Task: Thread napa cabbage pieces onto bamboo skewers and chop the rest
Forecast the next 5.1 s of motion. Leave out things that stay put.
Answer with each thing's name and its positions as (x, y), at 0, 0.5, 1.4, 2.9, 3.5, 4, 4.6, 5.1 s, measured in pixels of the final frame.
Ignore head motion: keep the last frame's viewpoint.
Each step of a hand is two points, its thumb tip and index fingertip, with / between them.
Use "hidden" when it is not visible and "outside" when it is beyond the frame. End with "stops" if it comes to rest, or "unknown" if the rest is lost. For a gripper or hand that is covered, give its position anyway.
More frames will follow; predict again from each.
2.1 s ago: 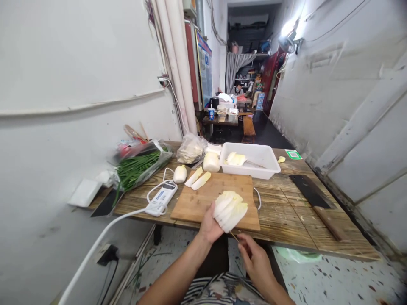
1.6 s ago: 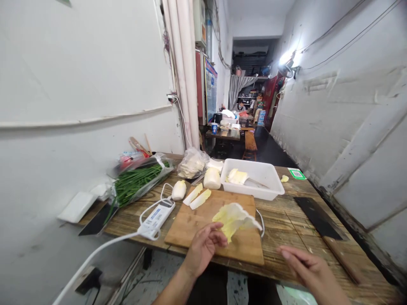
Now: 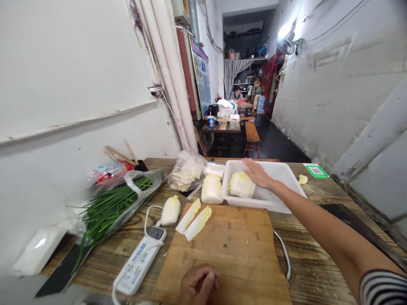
small napa cabbage head: (170, 211) (170, 211) (170, 211) (261, 288) (265, 298) (265, 281) (299, 274) (270, 295)
narrow cabbage strip: (198, 223) (202, 221) (207, 233) (204, 297) stops
yellow-white cabbage leaf: hidden hidden hidden hidden hidden (245, 279) (221, 238) (215, 242)
left hand: (213, 271)/(218, 281) (197, 238)/(196, 225) (199, 247)/(196, 245) outside/(249, 268) outside/(248, 287) (239, 285)/(243, 276) (213, 248)/(212, 242) outside/(248, 277)
right hand: (246, 174)/(244, 167) outside unknown

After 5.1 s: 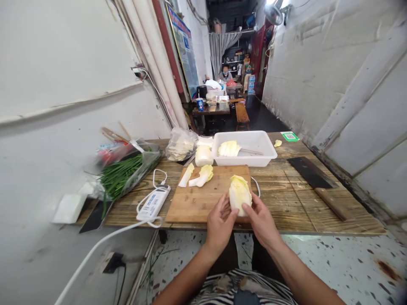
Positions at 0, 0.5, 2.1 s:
small napa cabbage head: (240, 195) (240, 200) (263, 182)
yellow-white cabbage leaf: hidden (230, 200) (234, 230)
thin bamboo skewer: (301, 202) (301, 202) (298, 187)
left hand: (238, 210)/(229, 193) (233, 206)/(231, 195) (234, 217)/(235, 217)
right hand: (243, 203)/(245, 190) (245, 203)/(244, 190) (297, 193)/(301, 190)

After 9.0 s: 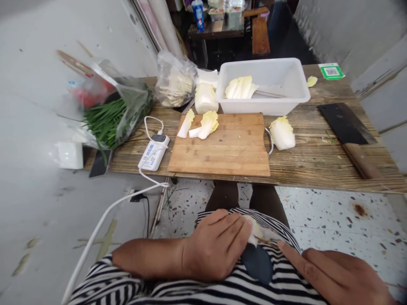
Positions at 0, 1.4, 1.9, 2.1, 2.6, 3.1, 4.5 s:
yellow-white cabbage leaf: (208, 125) (212, 123) (251, 171) (257, 183) (266, 193) (264, 194) (263, 202)
yellow-white cabbage leaf: (253, 230) hidden (287, 203) (286, 207) (284, 216) (286, 217) (286, 221)
thin bamboo skewer: hidden hidden (284, 201) (282, 205) (276, 215) (277, 217) (277, 221)
left hand: (243, 245)/(252, 227) (206, 128)/(202, 134) (233, 170)/(245, 164) (238, 191)/(249, 187) (242, 201)/(257, 196) (242, 204)/(259, 199) (244, 213)/(256, 205)

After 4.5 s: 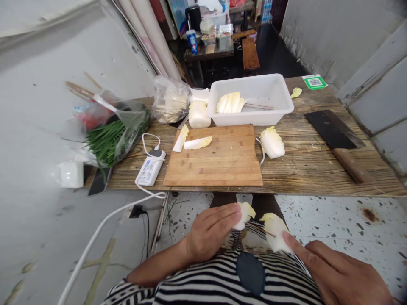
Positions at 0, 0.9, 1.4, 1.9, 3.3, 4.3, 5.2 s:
yellow-white cabbage leaf: (244, 214) (249, 223) (245, 227) (246, 233) (250, 239) (241, 220) (245, 206)
yellow-white cabbage leaf: (277, 232) (274, 240) (273, 244) (271, 249) (264, 251) (258, 232) (252, 217)
thin bamboo skewer: (268, 232) (266, 239) (264, 244) (263, 249) (258, 252) (257, 231) (278, 211)
left hand: (233, 226)/(243, 217) (239, 238)/(248, 228) (232, 242)/(244, 229) (228, 253)/(245, 236) (233, 261)/(249, 241) (242, 220)/(253, 202) (248, 206)/(254, 204)
right hand: (311, 261)/(285, 234) (310, 269)/(282, 242) unknown

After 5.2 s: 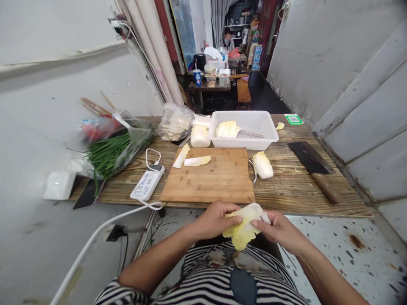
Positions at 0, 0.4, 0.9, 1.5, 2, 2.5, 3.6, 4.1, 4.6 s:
yellow-white cabbage leaf: (240, 220) (239, 219) (233, 205) (235, 177) (234, 184) (234, 187) (234, 191) (242, 214) (243, 213)
yellow-white cabbage leaf: (247, 230) (245, 231) (239, 214) (238, 186) (238, 195) (237, 198) (240, 202) (243, 228) (248, 225)
thin bamboo skewer: (268, 224) (267, 224) (253, 211) (235, 195) (230, 202) (232, 209) (246, 197) (253, 215) (258, 210)
left hand: (243, 220)/(248, 219) (242, 219)/(251, 215) (235, 208)/(237, 201) (228, 188)/(233, 186) (229, 192)/(232, 191) (220, 183)/(224, 183) (232, 200)/(219, 175) (246, 217)/(246, 211) (199, 172)/(196, 166)
right hand: (252, 221)/(254, 230) (251, 219)/(253, 227) (258, 225)/(250, 219) (242, 212)/(236, 205) (237, 216)/(229, 212) (239, 219)/(233, 215) (260, 223)/(253, 212) (256, 227)/(250, 210) (260, 222)/(254, 209)

